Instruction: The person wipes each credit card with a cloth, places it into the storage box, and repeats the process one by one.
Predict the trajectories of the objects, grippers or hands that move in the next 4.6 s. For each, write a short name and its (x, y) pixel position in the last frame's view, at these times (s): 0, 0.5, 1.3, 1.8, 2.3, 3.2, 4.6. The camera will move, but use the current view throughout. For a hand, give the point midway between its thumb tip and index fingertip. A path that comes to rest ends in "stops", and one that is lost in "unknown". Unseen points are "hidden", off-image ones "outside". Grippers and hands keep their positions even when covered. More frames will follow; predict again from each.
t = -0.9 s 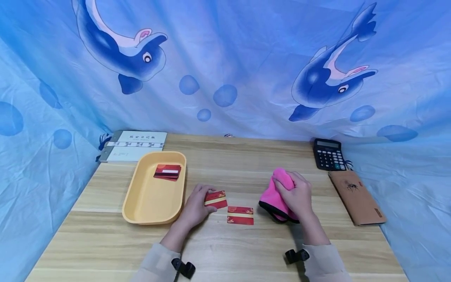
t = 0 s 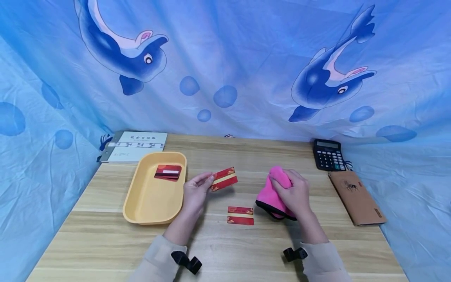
red credit card: (223, 179) (225, 170) (239, 169) (235, 168) (242, 164) (228, 168) (218, 166)
pink cloth with black trim: (273, 194) (263, 193) (252, 184) (242, 183) (239, 187) (260, 184) (255, 187)
left hand: (208, 176) (208, 168) (226, 167) (226, 167) (224, 167) (209, 164) (213, 162)
right hand: (271, 176) (258, 176) (248, 166) (241, 165) (236, 170) (258, 165) (252, 169)

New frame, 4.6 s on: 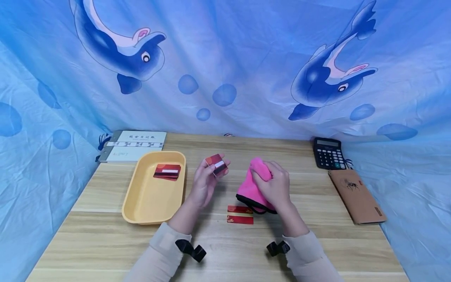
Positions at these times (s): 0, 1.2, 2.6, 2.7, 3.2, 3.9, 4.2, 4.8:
red credit card: (217, 165) (236, 165) (232, 169) (232, 169) (218, 165) (187, 159) (168, 158) (164, 167)
pink cloth with black trim: (254, 186) (251, 184) (240, 183) (244, 182) (254, 182) (265, 181) stops
left hand: (212, 162) (226, 172) (223, 175) (221, 176) (203, 168) (169, 161) (149, 161) (143, 169)
right hand: (251, 168) (247, 165) (237, 166) (241, 164) (252, 163) (265, 162) stops

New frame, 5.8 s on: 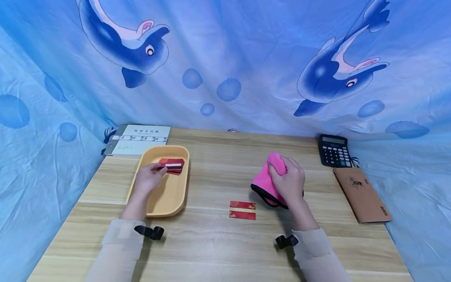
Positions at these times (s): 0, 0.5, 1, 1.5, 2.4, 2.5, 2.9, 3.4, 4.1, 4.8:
red credit card: (242, 210) (242, 210) (242, 210) (242, 210) (242, 210) (242, 210) (242, 213) (240, 212) (239, 215) (233, 205)
pink cloth with black trim: (270, 181) (272, 181) (276, 181) (279, 182) (274, 192) (273, 192) (276, 193) (273, 194) (272, 195) (278, 199)
left hand: (157, 167) (159, 160) (189, 164) (220, 187) (231, 213) (231, 213) (232, 212) (231, 214) (229, 220) (225, 206)
right hand: (270, 161) (273, 160) (278, 160) (280, 162) (274, 171) (274, 171) (276, 172) (273, 173) (272, 175) (277, 179)

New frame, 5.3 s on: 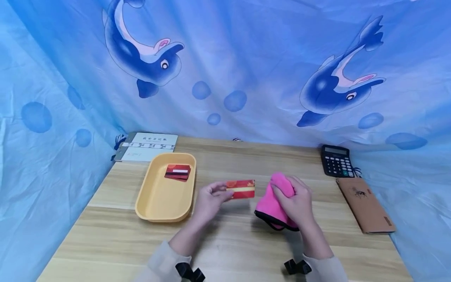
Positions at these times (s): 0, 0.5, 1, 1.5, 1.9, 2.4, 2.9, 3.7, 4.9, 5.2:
red credit card: (240, 190) (237, 169) (251, 163) (242, 164) (238, 167) (225, 167) (222, 172) (233, 172) (249, 165) (241, 170)
pink cloth with black trim: (273, 202) (265, 190) (246, 186) (248, 184) (252, 181) (261, 181) (258, 183) (258, 183) (242, 189) (254, 183)
left hand: (227, 190) (222, 167) (236, 169) (229, 168) (221, 167) (221, 170) (224, 173) (220, 164) (233, 169) (229, 171)
right hand: (273, 183) (263, 171) (240, 169) (242, 168) (250, 164) (260, 164) (256, 165) (256, 167) (239, 172) (249, 167)

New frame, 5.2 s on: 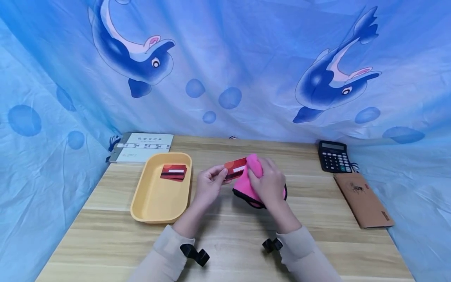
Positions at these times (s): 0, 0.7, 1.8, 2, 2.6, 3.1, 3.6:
red credit card: (237, 168) (217, 167) (172, 166) (172, 167) (173, 170) stops
pink cloth with black trim: (250, 182) (254, 184) (266, 186) stops
left hand: (224, 170) (200, 168) (153, 165) (154, 166) (155, 168) (157, 168) (161, 165)
right hand: (245, 165) (254, 165) (267, 167) stops

